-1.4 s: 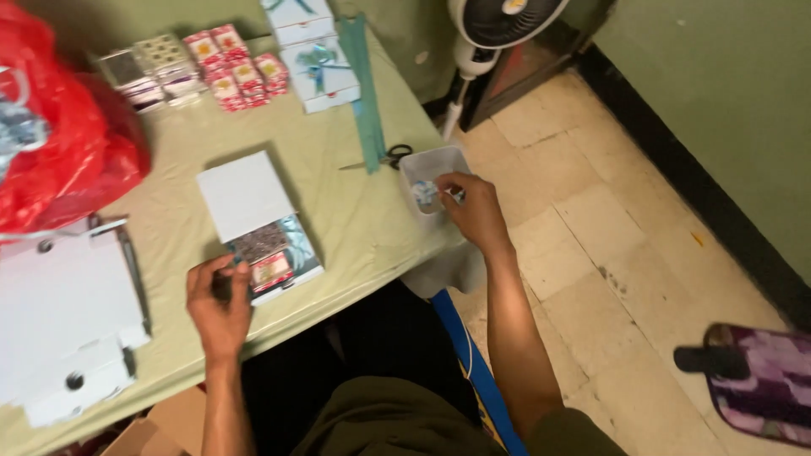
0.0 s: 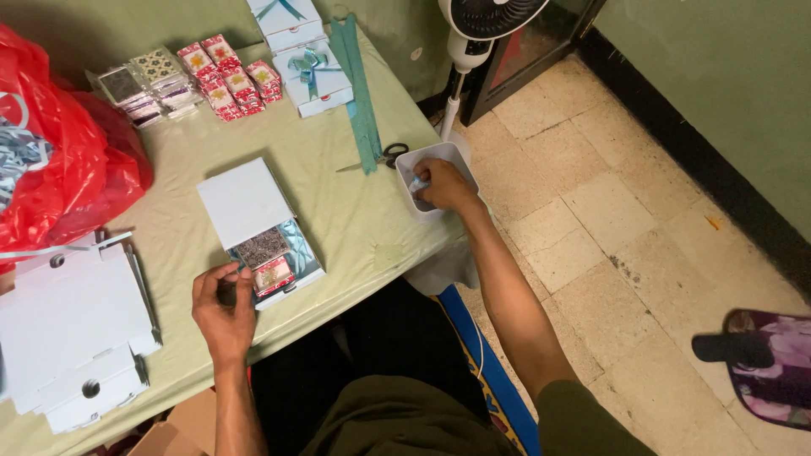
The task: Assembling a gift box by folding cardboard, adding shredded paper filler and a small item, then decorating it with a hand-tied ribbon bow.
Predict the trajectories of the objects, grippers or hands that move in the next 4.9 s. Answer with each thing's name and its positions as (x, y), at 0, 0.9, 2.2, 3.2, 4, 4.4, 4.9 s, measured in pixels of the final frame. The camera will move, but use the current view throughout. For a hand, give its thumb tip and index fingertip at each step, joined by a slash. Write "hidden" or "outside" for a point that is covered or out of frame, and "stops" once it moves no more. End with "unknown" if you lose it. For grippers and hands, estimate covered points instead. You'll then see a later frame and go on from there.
blue and white wrapped candy: (417, 185) (426, 168) (281, 267) (285, 265) (266, 268) stops
left hand: (248, 270)/(238, 266) (247, 270)/(237, 266) (256, 276)/(237, 267) (256, 276)/(237, 266) (249, 271)/(232, 263) (296, 284)/(215, 248) (295, 282)/(217, 245)
right hand: (418, 198)/(418, 174) (433, 168)/(444, 155) (306, 260)/(298, 245) (309, 264)/(304, 246) (295, 272)/(291, 237) (298, 305)/(272, 206) (302, 298)/(273, 211)

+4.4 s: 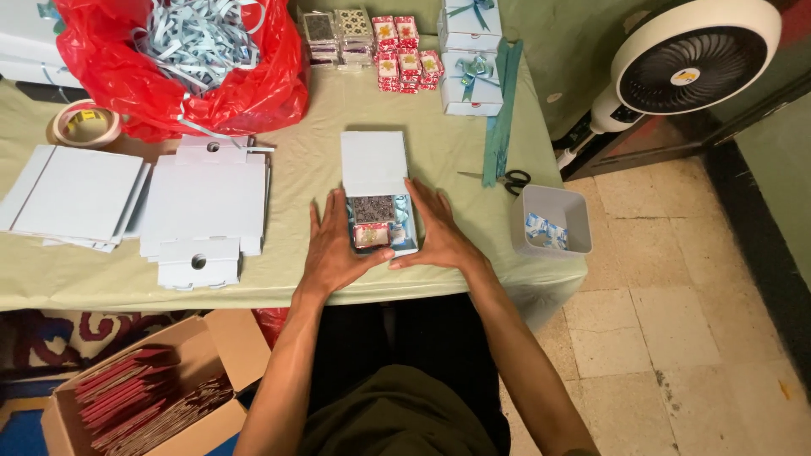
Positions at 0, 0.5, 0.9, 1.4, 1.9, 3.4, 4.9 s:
left hand: (398, 255)/(343, 193) (399, 253)/(346, 192) (403, 272)/(346, 185) (384, 265)/(346, 196) (379, 255)/(343, 204) (371, 227)/(351, 210) (370, 223)/(352, 212)
right hand: (388, 274)/(404, 179) (391, 269)/(402, 184) (393, 266)/(403, 186) (394, 262)/(405, 189) (392, 253)/(404, 194) (395, 223)/(405, 199) (396, 219)/(404, 201)

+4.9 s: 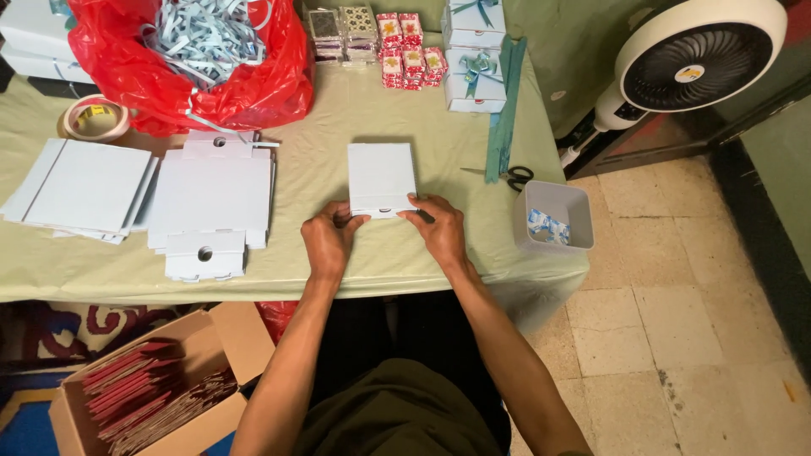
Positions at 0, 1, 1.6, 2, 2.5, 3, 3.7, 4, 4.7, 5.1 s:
left hand: (374, 218)/(356, 207) (372, 209)/(345, 190) (374, 222)/(347, 190) (345, 171)/(337, 149) (353, 166)/(360, 156) (352, 167)/(362, 159) (362, 177)/(363, 174) (358, 177)/(362, 174) (363, 182)/(356, 173) (362, 189)/(358, 176)
right hand: (399, 215)/(408, 197) (405, 209)/(418, 190) (405, 218)/(418, 185) (436, 160)/(431, 149) (407, 162)/(407, 158) (409, 163)/(408, 161) (411, 179)/(413, 165) (407, 178)/(410, 167) (406, 184)/(424, 170) (406, 190)/(425, 177)

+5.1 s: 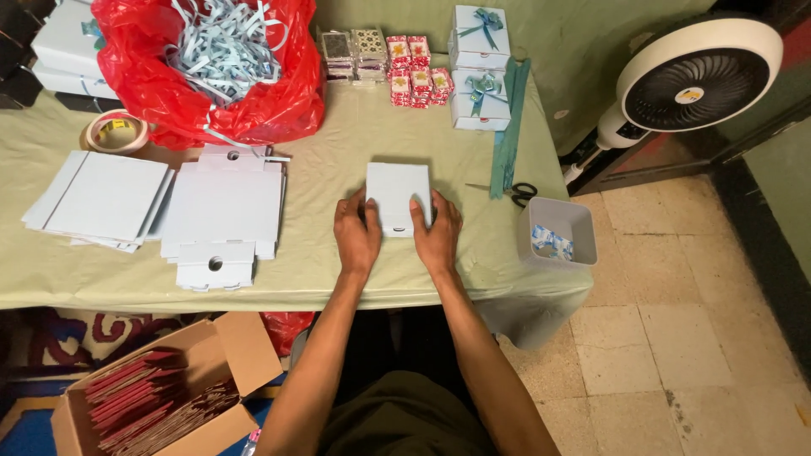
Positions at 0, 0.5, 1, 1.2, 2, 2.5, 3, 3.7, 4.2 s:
shiny teal pull-bow ribbon: hidden hidden hidden hidden (513, 127) (515, 126) (523, 103) (374, 203) (375, 198)
left hand: (369, 202)/(366, 190) (369, 202)/(367, 192) (367, 203)/(365, 192) (369, 202)/(364, 193) (370, 205)/(365, 198) (372, 207)/(366, 199) (369, 209)/(361, 198) (386, 212)/(399, 221) (386, 211)/(395, 214)
right hand: (412, 204)/(430, 192) (413, 205)/(429, 194) (416, 202)/(428, 193) (436, 191)/(443, 187) (502, 151)/(514, 152) (508, 150)/(516, 148) (522, 98)/(525, 96) (403, 238)/(408, 228) (402, 252)/(410, 243)

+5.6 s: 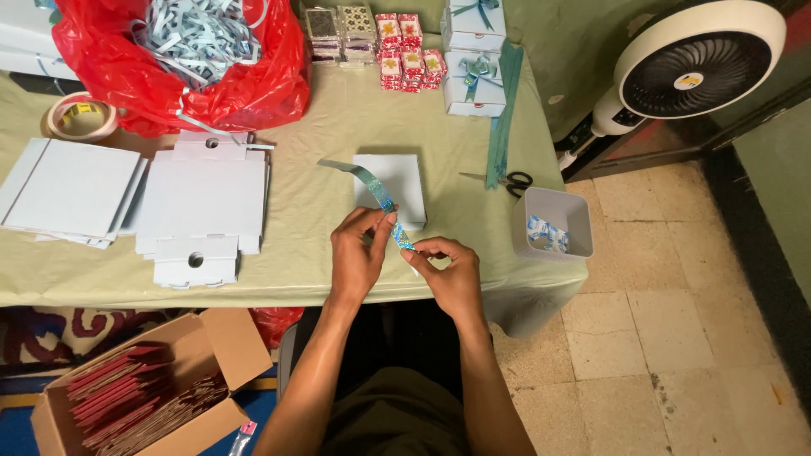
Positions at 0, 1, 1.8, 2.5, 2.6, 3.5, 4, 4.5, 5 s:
shiny teal pull-bow ribbon: (378, 191) (379, 192) (383, 195) (386, 194) (387, 194) (392, 199) stops
left hand: (392, 215)/(396, 225) (392, 213)/(398, 221) (401, 221)/(398, 231) (402, 226)/(407, 231) (403, 225)/(408, 229) (409, 227)/(413, 231) (410, 228)/(419, 223) (413, 233)/(413, 233) (406, 229)/(409, 226)
right hand: (402, 255)/(413, 249) (401, 263)/(415, 239) (406, 258)/(417, 252) (419, 256)/(411, 244) (417, 258)/(411, 243) (415, 255)/(418, 242) (407, 253)/(406, 244) (408, 254)/(408, 250) (397, 253)/(393, 249)

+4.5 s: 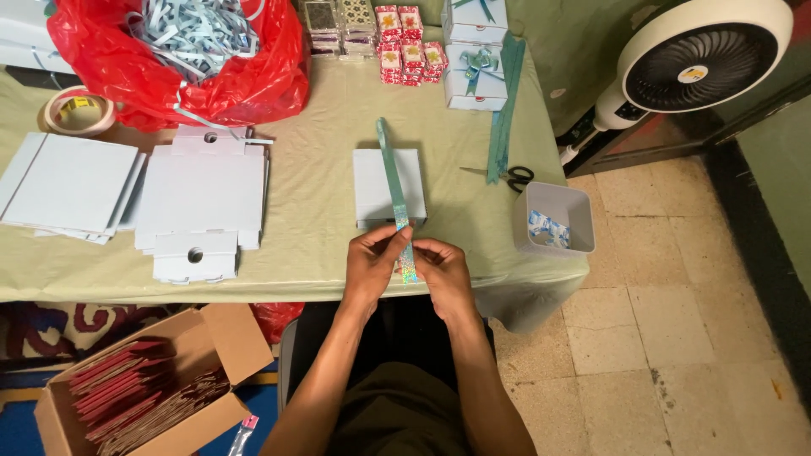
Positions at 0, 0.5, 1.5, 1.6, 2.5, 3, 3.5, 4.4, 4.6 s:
shiny teal pull-bow ribbon: (397, 199) (394, 198) (390, 200) (390, 200) (346, 198) (328, 180) (340, 173) stops
left hand: (412, 229)/(412, 229) (405, 225)/(408, 222) (401, 222)/(402, 221) (400, 222)/(401, 221) (358, 205)/(363, 202) (336, 188)/(341, 184) (357, 185)/(358, 181) (357, 192)/(338, 231) (354, 192)/(339, 230)
right hand: (408, 250)/(407, 246) (396, 249)/(392, 245) (389, 249)/(386, 247) (389, 250)/(386, 248) (387, 281)/(388, 280) (385, 286)/(385, 285) (384, 291)/(387, 289) (386, 297)/(385, 297) (385, 298)/(386, 298)

